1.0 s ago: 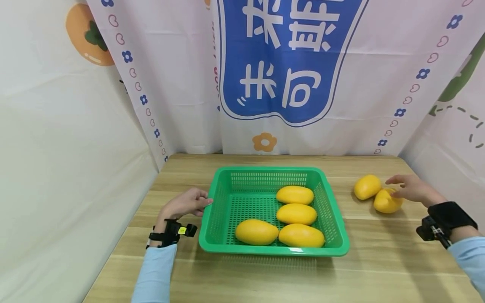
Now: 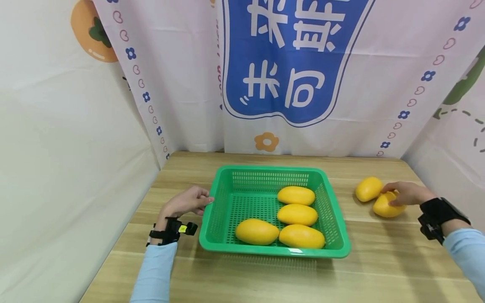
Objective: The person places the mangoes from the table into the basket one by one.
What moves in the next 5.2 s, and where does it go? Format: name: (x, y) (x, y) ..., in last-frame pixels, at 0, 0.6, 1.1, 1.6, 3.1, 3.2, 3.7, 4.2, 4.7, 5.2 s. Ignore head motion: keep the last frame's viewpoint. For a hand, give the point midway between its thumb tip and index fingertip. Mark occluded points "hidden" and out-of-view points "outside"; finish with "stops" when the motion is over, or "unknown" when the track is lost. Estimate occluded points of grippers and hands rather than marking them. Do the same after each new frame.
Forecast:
yellow mango: (389, 205) (393, 208) (396, 210) (397, 212) (383, 204) (382, 204) (377, 199) (372, 192) (367, 192) (358, 191)
right hand: (378, 199) (379, 206) (380, 205) (382, 209) (369, 197) (368, 197) (363, 193) (358, 187) (354, 186) (345, 186)

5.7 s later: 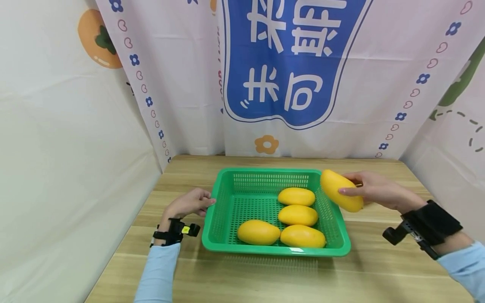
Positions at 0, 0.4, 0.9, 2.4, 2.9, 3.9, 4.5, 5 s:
yellow mango: (342, 190) (334, 191) (321, 190) (293, 190) (287, 190) (273, 195) (268, 197) (262, 199)
right hand: (330, 186) (322, 188) (309, 187) (280, 189) (274, 189) (261, 194) (256, 194) (250, 197)

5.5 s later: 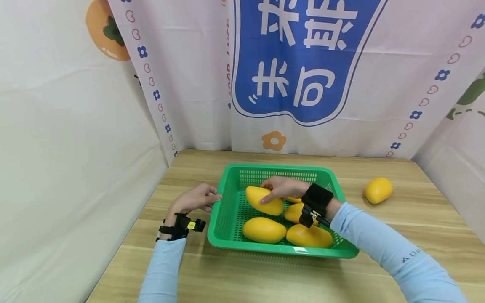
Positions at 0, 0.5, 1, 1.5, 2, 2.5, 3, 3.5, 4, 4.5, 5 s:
yellow mango: (264, 200) (265, 205) (266, 209) stops
right hand: (253, 196) (252, 200) (254, 202) (255, 203) (260, 201) (269, 194) (278, 190) (290, 185) (303, 182) (316, 183) (330, 180)

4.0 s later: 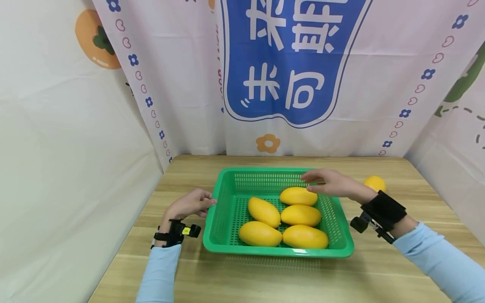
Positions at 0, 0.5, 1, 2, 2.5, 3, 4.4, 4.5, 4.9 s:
right hand: (296, 184) (309, 183) (322, 180) (346, 181) (356, 183) (364, 183) (365, 192) (363, 192) (358, 192)

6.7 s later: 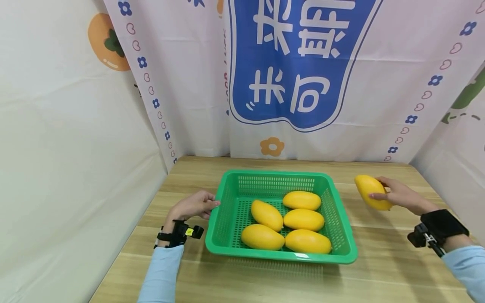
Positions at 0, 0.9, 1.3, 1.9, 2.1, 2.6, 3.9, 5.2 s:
yellow mango: (374, 193) (367, 187) (361, 185) (356, 183) (352, 182) (343, 181) (315, 178) (295, 180)
right hand: (361, 187) (356, 181) (351, 180) (346, 178) (342, 177) (332, 176) (303, 175) (284, 178)

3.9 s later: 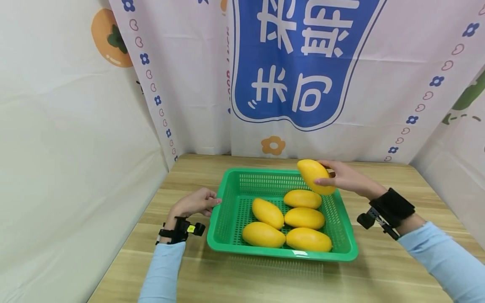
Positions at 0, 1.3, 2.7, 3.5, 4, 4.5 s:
yellow mango: (317, 177) (297, 178) (276, 187) (269, 193) (268, 197) (267, 198)
right hand: (305, 173) (286, 176) (264, 185) (259, 188) (258, 195) (260, 193)

